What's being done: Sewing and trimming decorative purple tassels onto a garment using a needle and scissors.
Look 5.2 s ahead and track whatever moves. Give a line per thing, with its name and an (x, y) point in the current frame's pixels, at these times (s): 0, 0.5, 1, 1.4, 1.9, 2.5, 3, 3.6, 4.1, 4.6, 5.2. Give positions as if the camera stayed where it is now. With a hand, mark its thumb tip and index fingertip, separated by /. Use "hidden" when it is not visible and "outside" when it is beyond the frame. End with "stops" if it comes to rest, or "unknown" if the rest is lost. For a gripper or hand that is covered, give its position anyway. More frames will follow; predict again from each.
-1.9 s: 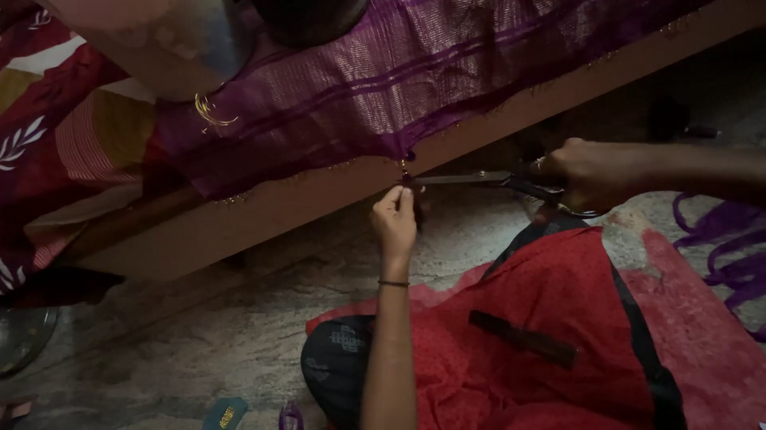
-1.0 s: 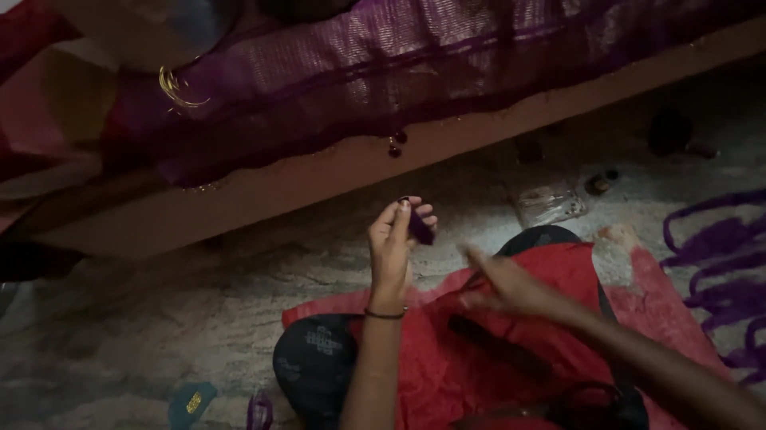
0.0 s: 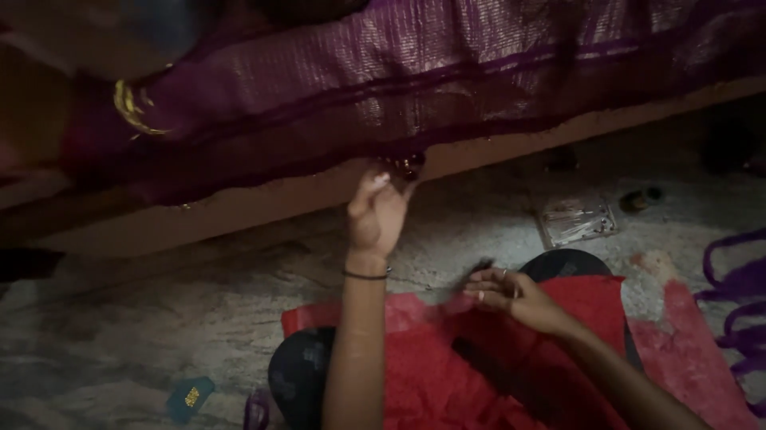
purple tassel thread bundle: (481, 272) (453, 291) (456, 292) (454, 295) (429, 226) (411, 217) (408, 218) (408, 221) (411, 227) (410, 224) (407, 221)
left hand: (381, 180)/(378, 181) (417, 168)/(432, 166) (398, 169)/(403, 161) (394, 171)/(396, 170) (405, 194)/(407, 192) (387, 209)/(391, 204) stops
right hand: (480, 296)/(472, 277) (474, 303)/(461, 287) (481, 298)/(467, 284) (476, 303)/(462, 290) (440, 231)/(429, 215) (414, 194)/(404, 186) (407, 195)/(395, 190) stops

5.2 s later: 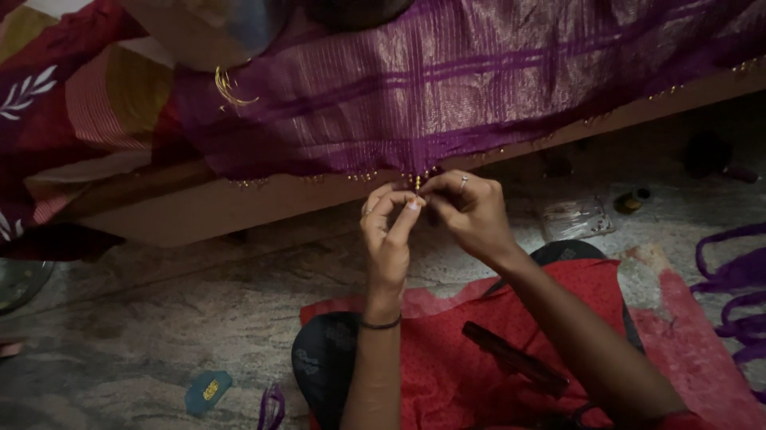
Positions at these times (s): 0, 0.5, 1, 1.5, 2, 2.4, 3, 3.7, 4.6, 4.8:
purple tassel thread bundle: (433, 215) (432, 213) (431, 217) (423, 209) (420, 197) (436, 199) (428, 188) (422, 154) (444, 222) (444, 223)
left hand: (414, 203)/(421, 203) (416, 203)/(421, 203) (417, 200)/(417, 200) (428, 203)/(431, 179) (419, 184)/(431, 175) (419, 187)/(431, 182) (420, 177)/(439, 174) (419, 180)/(440, 180) (431, 191)/(415, 197) (434, 195)/(419, 198)
right hand: (432, 193)/(424, 186) (429, 194)/(422, 188) (426, 195)/(422, 186) (431, 195)/(428, 187) (433, 168)/(422, 160) (434, 138)/(429, 136) (433, 95)/(429, 97) (436, 34)/(429, 34) (460, 304)/(452, 301) (456, 294)/(451, 290)

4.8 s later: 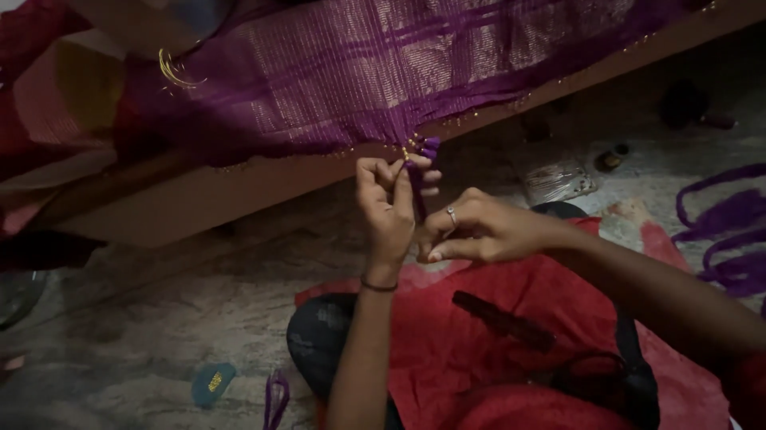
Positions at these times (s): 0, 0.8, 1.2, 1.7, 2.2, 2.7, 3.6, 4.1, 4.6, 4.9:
purple tassel thread bundle: (416, 193) (414, 183) (416, 187) (411, 182) (407, 186) (411, 195) (425, 185) (420, 196) (405, 194) (406, 182)
left hand: (406, 168)/(391, 172) (389, 180)/(384, 162) (418, 174)/(420, 170) (412, 182)/(408, 178) (399, 187)/(388, 171) (390, 169)/(386, 166) (391, 161)/(409, 157) (400, 170)/(416, 163) (392, 178)/(406, 176) (391, 173)/(398, 163)
right hand: (433, 261)/(429, 258) (415, 169)/(403, 170) (424, 190)/(413, 176) (417, 165)/(416, 168) (405, 169)/(394, 174) (410, 182)/(399, 192) (439, 181)/(421, 203) (432, 225)/(426, 236) (393, 164)/(383, 170) (412, 177)/(404, 179)

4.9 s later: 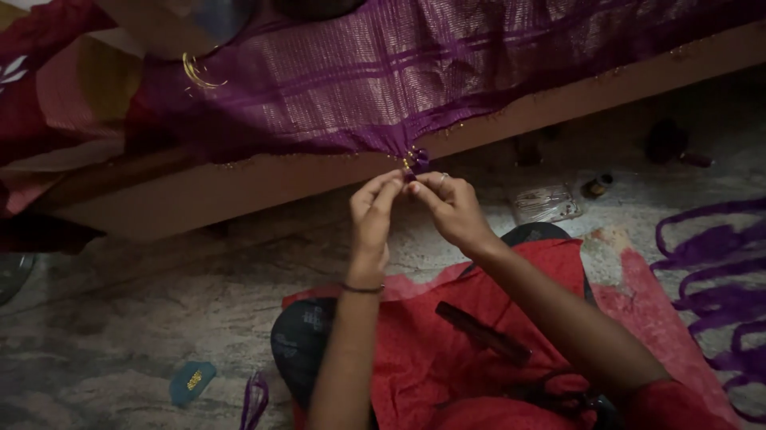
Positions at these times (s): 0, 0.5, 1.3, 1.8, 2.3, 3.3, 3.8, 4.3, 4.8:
purple tassel thread bundle: (408, 191) (414, 195) (409, 188) (407, 189) (417, 185) (424, 215) (428, 210) (427, 185) (421, 188)
dark comb: (482, 332) (482, 332) (470, 187) (457, 195) (476, 178) (508, 334) stops
left hand: (394, 182)/(402, 172) (409, 172)/(424, 168) (402, 164)/(419, 167) (399, 165)/(416, 168) (411, 166)/(419, 157) (421, 201)/(429, 208) (416, 175)/(430, 174) (409, 186)/(418, 171) (404, 185)/(401, 191)
right hand: (414, 187)/(407, 188) (422, 191)/(411, 195) (474, 192)/(441, 182) (461, 200)/(449, 192) (444, 169)/(433, 172) (415, 174)/(401, 181) (423, 194)/(415, 203) (414, 143)/(403, 127) (193, 75)/(198, 75)

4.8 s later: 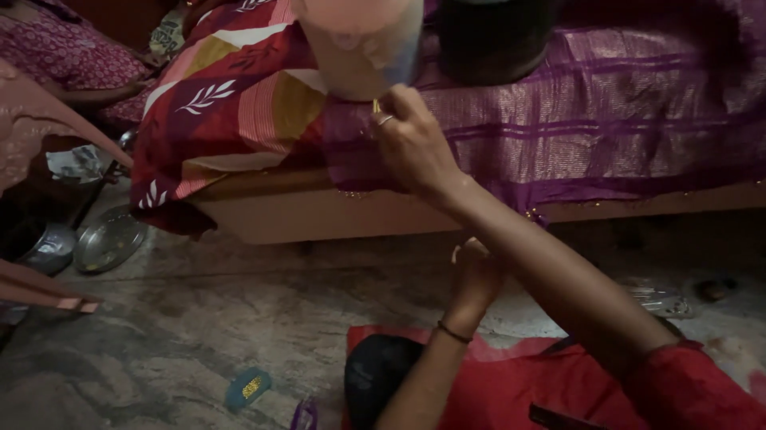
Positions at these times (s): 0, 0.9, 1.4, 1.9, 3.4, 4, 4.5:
purple tassel thread bundle: (530, 257) (522, 260) (524, 250) (522, 256) (520, 264) (512, 262) (517, 266)
gold thread strand: (377, 107) hidden hidden hidden (537, 245) (529, 246) (523, 246)
left hand: (511, 249)/(505, 254) (524, 241)/(531, 242) (528, 245)/(529, 244) (526, 248)/(525, 246) (526, 244)/(532, 246) (525, 249)/(518, 245) (515, 251)/(523, 250)

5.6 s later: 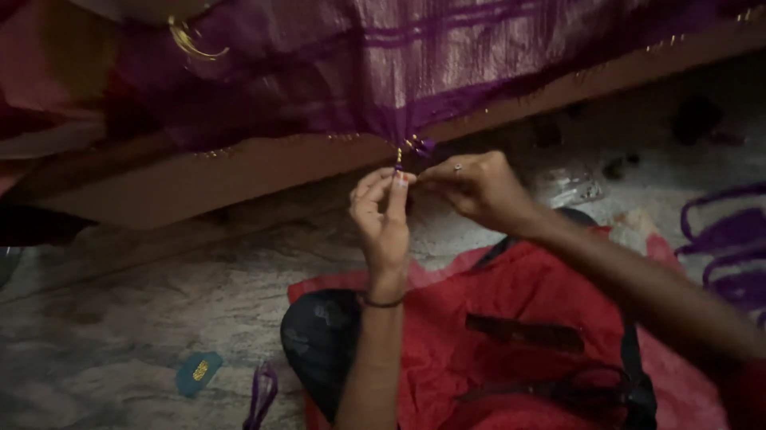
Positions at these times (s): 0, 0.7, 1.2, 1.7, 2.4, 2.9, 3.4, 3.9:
purple tassel thread bundle: (406, 193) (400, 190) (416, 181) (425, 198) (413, 195) (420, 178) (416, 187) (413, 180)
gold thread strand: (410, 179) (406, 169) (416, 168) (426, 166) (416, 165) (420, 160) (418, 171) (412, 166)
left hand: (402, 179)/(411, 178) (402, 181)/(407, 178) (423, 173)/(413, 171) (423, 176)/(427, 183) (412, 172)/(412, 173) (418, 171)/(414, 153) (409, 171)/(410, 164) (406, 167)/(404, 163)
right hand: (430, 186)/(424, 173) (418, 173)/(411, 156) (429, 186)/(411, 169) (437, 156)/(434, 151) (427, 162)/(419, 161) (430, 154)/(424, 153) (424, 170)/(424, 167) (418, 174)/(415, 158)

